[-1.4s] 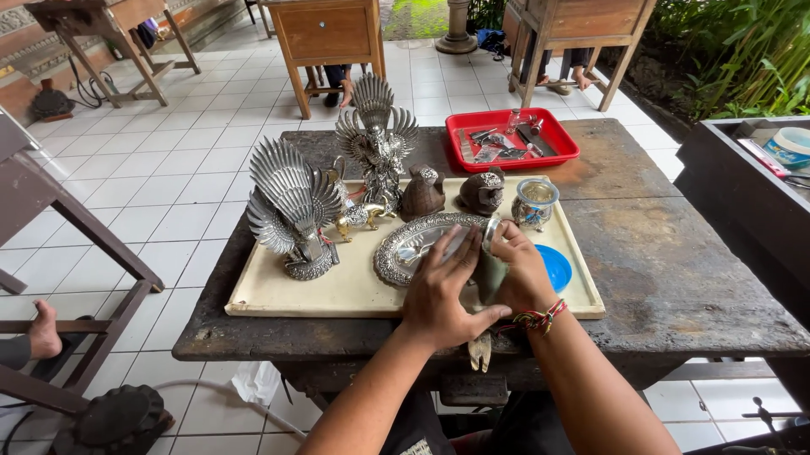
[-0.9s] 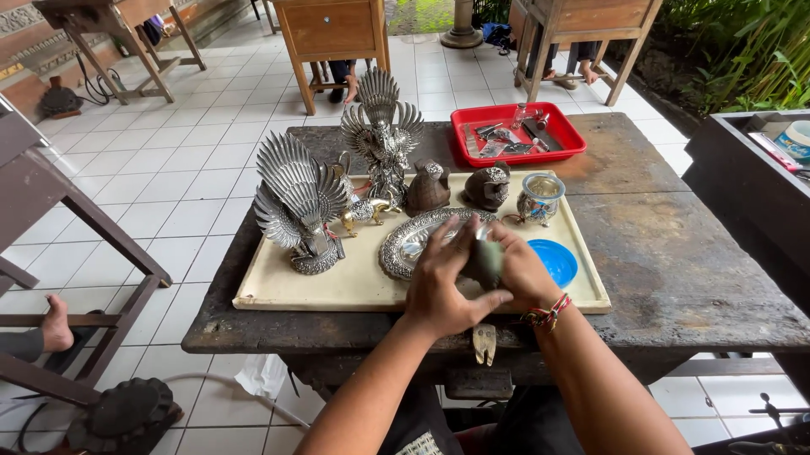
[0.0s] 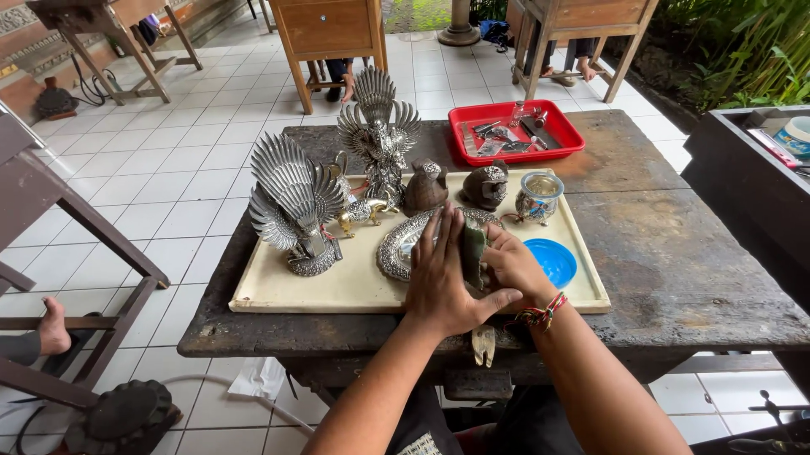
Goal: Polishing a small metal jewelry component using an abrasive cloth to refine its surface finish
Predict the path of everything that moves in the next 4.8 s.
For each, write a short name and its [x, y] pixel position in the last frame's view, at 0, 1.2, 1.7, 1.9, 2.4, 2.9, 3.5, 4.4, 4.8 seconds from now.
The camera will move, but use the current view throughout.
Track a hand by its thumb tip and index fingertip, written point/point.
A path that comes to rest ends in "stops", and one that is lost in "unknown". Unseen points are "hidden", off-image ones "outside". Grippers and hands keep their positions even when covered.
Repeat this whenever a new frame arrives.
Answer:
left hand: [520, 300]/[461, 216] [506, 294]/[471, 225] [511, 295]/[472, 222] [515, 304]/[486, 227] [508, 293]/[471, 217] [515, 304]/[478, 223] [511, 299]/[474, 218] stops
right hand: [475, 254]/[475, 247] [472, 242]/[474, 251] [472, 244]/[478, 249] [487, 234]/[494, 238] [469, 244]/[478, 251] [480, 237]/[485, 240] [468, 245]/[478, 249] [476, 246]/[484, 243] [476, 236]/[484, 238]

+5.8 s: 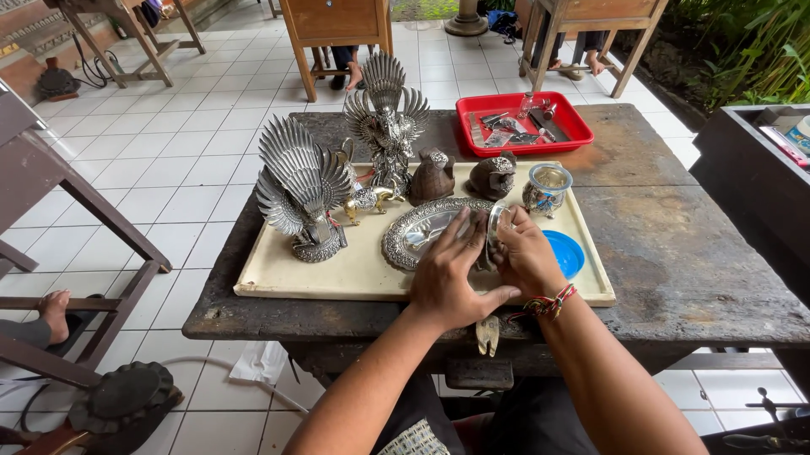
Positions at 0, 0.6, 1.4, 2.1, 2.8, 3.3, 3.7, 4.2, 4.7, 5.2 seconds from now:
silver bangle: [494, 227] [480, 233] [493, 220] [487, 224] [486, 226] [486, 227] [486, 229] [488, 230] [475, 232] [487, 229]
dark green abrasive cloth: [485, 255] [473, 257] [477, 250] [481, 245] [476, 250] [470, 237] [471, 234] [469, 239] [462, 237] [474, 231]
left hand: [519, 295]/[486, 216] [515, 290]/[475, 207] [500, 286]/[494, 224] [472, 240]/[474, 223] [485, 250]/[479, 224] [474, 240]/[462, 229] [472, 239]/[469, 219] [480, 244]/[471, 218] [475, 230]/[464, 222] [467, 240]/[470, 219]
right hand: [492, 221]/[499, 226] [477, 231]/[483, 237] [501, 219]/[488, 223] [490, 222]/[476, 231] [498, 229]/[488, 250] [485, 241]/[479, 243] [477, 248]/[477, 238] [493, 232]/[481, 241] [478, 246]/[466, 245] [489, 233]/[481, 228]

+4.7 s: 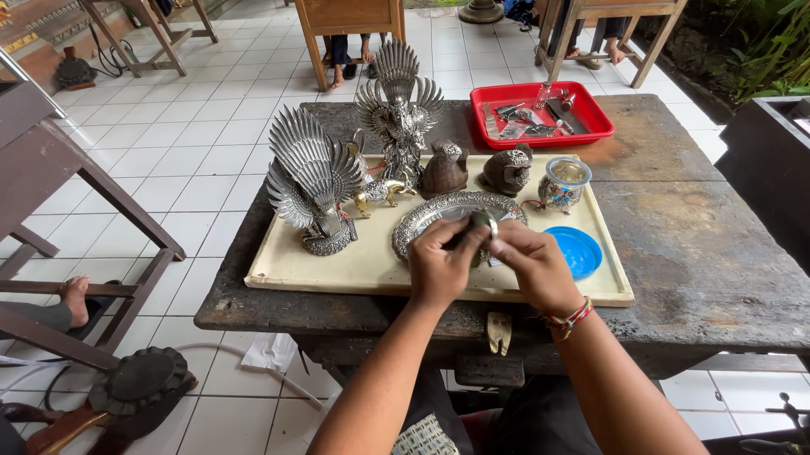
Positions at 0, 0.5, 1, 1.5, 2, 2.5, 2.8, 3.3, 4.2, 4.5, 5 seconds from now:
silver bangle: [490, 227] [502, 225] [497, 221] [479, 226] [495, 227] [490, 234] [508, 222] [498, 227] stops
dark green abrasive cloth: [476, 233] [489, 227] [483, 231] [470, 230] [480, 226] [475, 223] [492, 227] [483, 218] [493, 224] [489, 223] [485, 227]
left hand: [490, 226]/[478, 218] [482, 237]/[486, 214] [492, 235]/[481, 216] [478, 221]/[476, 219] [485, 235]/[476, 210] [487, 231]/[472, 231] [507, 245]/[486, 217] [493, 230]/[479, 229] [494, 236]/[483, 214] [492, 233]/[484, 216] [491, 243]/[483, 212]
right hand: [493, 242]/[479, 241] [504, 229]/[496, 224] [509, 230]/[501, 226] [486, 246]/[481, 242] [500, 231]/[494, 229] [491, 237]/[483, 240] [512, 225]/[503, 232] [499, 228]/[490, 233] [511, 225]/[503, 227] [503, 230]/[496, 230] [504, 227]/[498, 232]

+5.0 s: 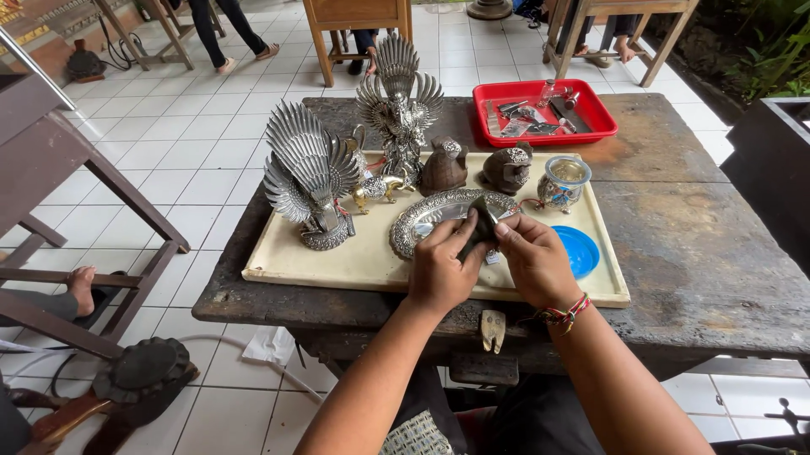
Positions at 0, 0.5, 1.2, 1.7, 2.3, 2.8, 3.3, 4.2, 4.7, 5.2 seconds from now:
left hand: [485, 242]/[478, 211] [478, 230]/[473, 225] [484, 230]/[465, 229] [495, 238]/[472, 226] [508, 249]/[480, 222] [487, 246]/[480, 215] [494, 237]/[477, 222] [488, 228]/[473, 227] [484, 237]/[481, 221] [477, 233]/[483, 207]

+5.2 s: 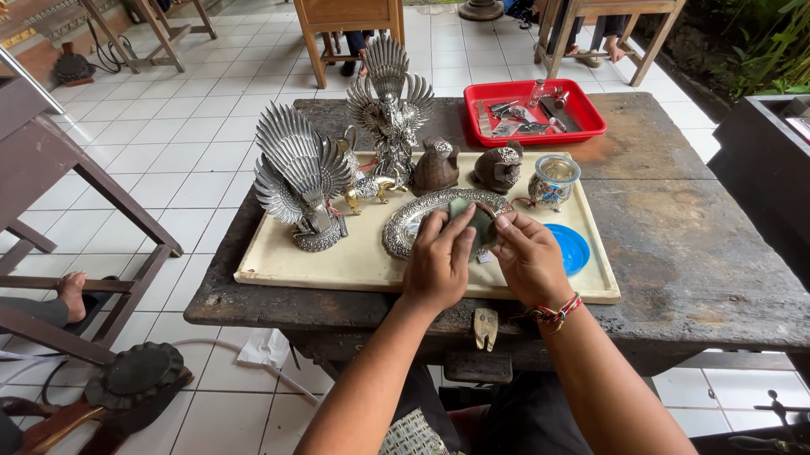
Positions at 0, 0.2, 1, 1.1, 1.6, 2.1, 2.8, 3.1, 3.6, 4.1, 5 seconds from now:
left hand: [470, 230]/[476, 204] [478, 229]/[445, 191] [480, 227]/[473, 221] [484, 240]/[481, 216] [484, 236]/[473, 216] [486, 240]/[490, 219] [482, 242]/[484, 217] [485, 232]/[474, 209] [481, 244]/[484, 219] [486, 235]/[468, 214] [486, 241]/[475, 218]

